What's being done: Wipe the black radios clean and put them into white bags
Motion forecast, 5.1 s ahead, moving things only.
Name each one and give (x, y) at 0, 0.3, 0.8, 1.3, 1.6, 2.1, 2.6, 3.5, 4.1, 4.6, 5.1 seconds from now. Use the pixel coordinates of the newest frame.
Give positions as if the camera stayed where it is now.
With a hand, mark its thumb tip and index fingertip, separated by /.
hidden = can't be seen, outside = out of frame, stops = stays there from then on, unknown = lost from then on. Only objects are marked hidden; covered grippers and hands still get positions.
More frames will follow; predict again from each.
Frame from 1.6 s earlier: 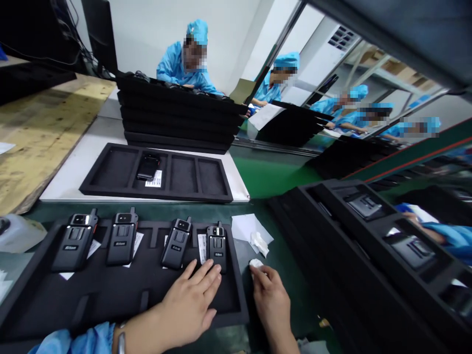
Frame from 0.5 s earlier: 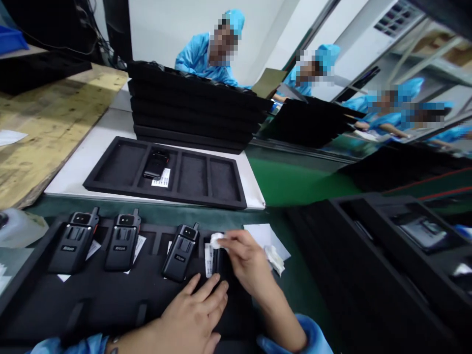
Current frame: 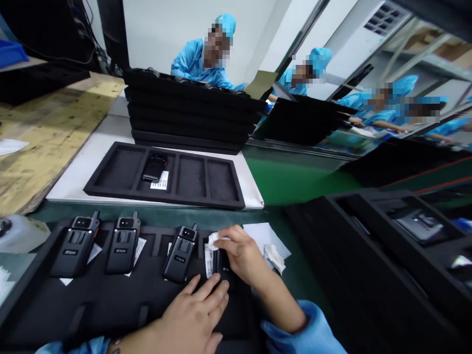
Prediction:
white wiping cloth: (274, 258) (274, 258) (274, 258) (274, 258) (274, 258) (274, 258) (274, 258) (274, 258) (281, 260) (203, 291) (202, 305)
white wiping cloth: (214, 240) (237, 247) (235, 268) (219, 271) (213, 268) (222, 269) (226, 278) (274, 286) (281, 299) stops
left hand: (225, 340)/(230, 297) (225, 341)/(231, 298) (226, 338)/(230, 296) (224, 335)/(229, 296) (225, 337)/(226, 299) (217, 294)/(227, 290) (215, 295)/(227, 289) (214, 327)/(225, 299) (220, 335)/(228, 304) (203, 283)/(203, 280) (194, 302)/(210, 271)
right hand: (235, 245)/(219, 249) (248, 249)/(234, 251) (250, 272)/(235, 268) (238, 280)/(221, 273) (229, 280)/(215, 278) (234, 280)/(220, 282) (236, 283)/(221, 284) (291, 295)/(282, 289) (283, 258)/(281, 256) (210, 297)/(211, 272) (216, 287)/(209, 282)

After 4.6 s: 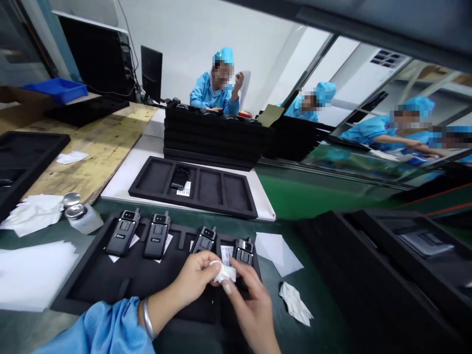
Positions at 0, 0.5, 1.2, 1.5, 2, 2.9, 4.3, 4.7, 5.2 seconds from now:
white wiping cloth: (224, 273) (223, 285) (214, 288) (206, 301) (199, 303) (177, 287) (116, 258) (67, 218) (75, 219)
left hand: (225, 264)/(223, 267) (217, 281)/(228, 261) (202, 282)/(206, 261) (205, 287)/(203, 290) (191, 268)/(194, 270) (160, 278)/(157, 281) (107, 265)/(118, 244) (124, 284)/(128, 273) (133, 284)/(132, 275)
right hand: (230, 279)/(230, 260) (235, 269)/(228, 269) (223, 288)/(222, 276) (217, 289)/(214, 280) (222, 294)/(218, 283) (194, 268)/(195, 263) (122, 259)/(115, 256) (71, 219)/(75, 218) (78, 217)/(72, 221)

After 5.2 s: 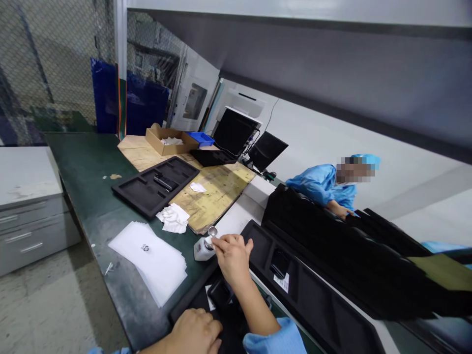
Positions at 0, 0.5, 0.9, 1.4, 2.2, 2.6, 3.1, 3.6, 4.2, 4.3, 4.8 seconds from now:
white wiping cloth: (211, 242) (255, 267) (245, 274) (241, 266) (237, 264) (246, 293) (264, 312) (265, 301) (289, 316) (279, 298) (276, 322)
left hand: (215, 344)/(216, 330) (219, 338)/(229, 317) (220, 342)/(231, 315) (221, 342)/(228, 317) (220, 342)/(228, 318) (224, 341)/(228, 317) (222, 338)/(228, 315) outside/(265, 352) outside stops
right hand: (216, 244)/(209, 243) (261, 267)/(253, 264) (249, 276)/(240, 271) (252, 274)/(242, 269) (254, 272)/(239, 266) (263, 304)/(245, 291) (290, 333)/(270, 318) (282, 314)/(263, 304) (306, 323)/(288, 317) (296, 308)/(280, 298) (296, 339)/(278, 326)

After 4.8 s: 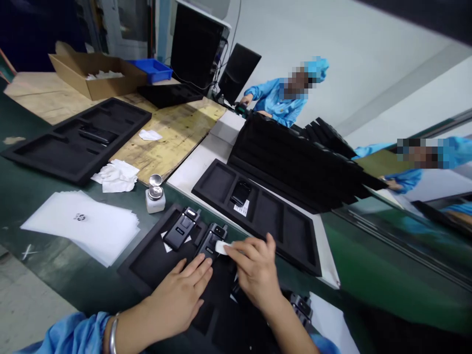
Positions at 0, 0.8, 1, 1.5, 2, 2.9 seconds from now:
white wiping cloth: (222, 247) (272, 267) (271, 272) (251, 286) (311, 299) outside
left hand: (194, 297)/(214, 272) (240, 349)/(254, 315) (237, 340)/(261, 315) (234, 336)/(261, 318) outside outside
right hand: (238, 254)/(223, 250) (292, 278)/(274, 267) (290, 285)/(268, 274) (260, 300)/(246, 287) (344, 323)/(319, 306) outside

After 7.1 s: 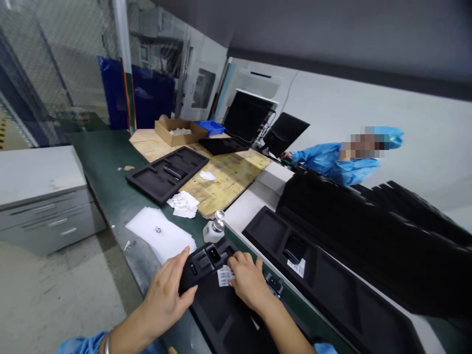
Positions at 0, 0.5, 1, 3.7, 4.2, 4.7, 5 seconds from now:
black radio: (201, 265) (190, 268) (190, 270) hidden (248, 255) stops
white barcode label: (226, 275) (232, 282) (209, 280) hidden hidden (228, 253) (228, 253)
left hand: (189, 280)/(189, 250) (179, 286)/(182, 253) (179, 288)/(186, 258) unknown
right hand: (234, 280)/(228, 269) (231, 276)/(235, 287) (214, 273)/(219, 287) unknown

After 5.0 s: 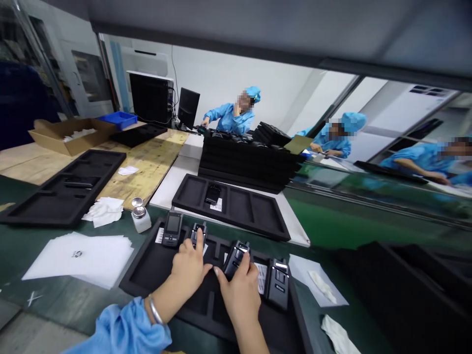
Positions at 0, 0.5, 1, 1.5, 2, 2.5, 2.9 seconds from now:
black radio: (236, 261) (243, 247) (242, 255) stops
black radio: (278, 283) (278, 283) (278, 283) (285, 273) (277, 265) stops
white wiping cloth: (338, 335) (338, 335) (338, 335) (338, 335) (338, 335) (338, 335) (304, 269)
left hand: (206, 263)/(199, 230) (199, 233)/(201, 239) (186, 260)/(184, 253) (198, 284)/(203, 273) (200, 284)/(205, 275) (268, 328)/(277, 301) (285, 333)/(288, 299)
right hand: (221, 264)/(247, 253) (255, 257)/(248, 255) (276, 299)/(278, 290) (292, 287)/(293, 278) (293, 277)/(283, 276) (354, 336)/(358, 332) (320, 281)/(306, 268)

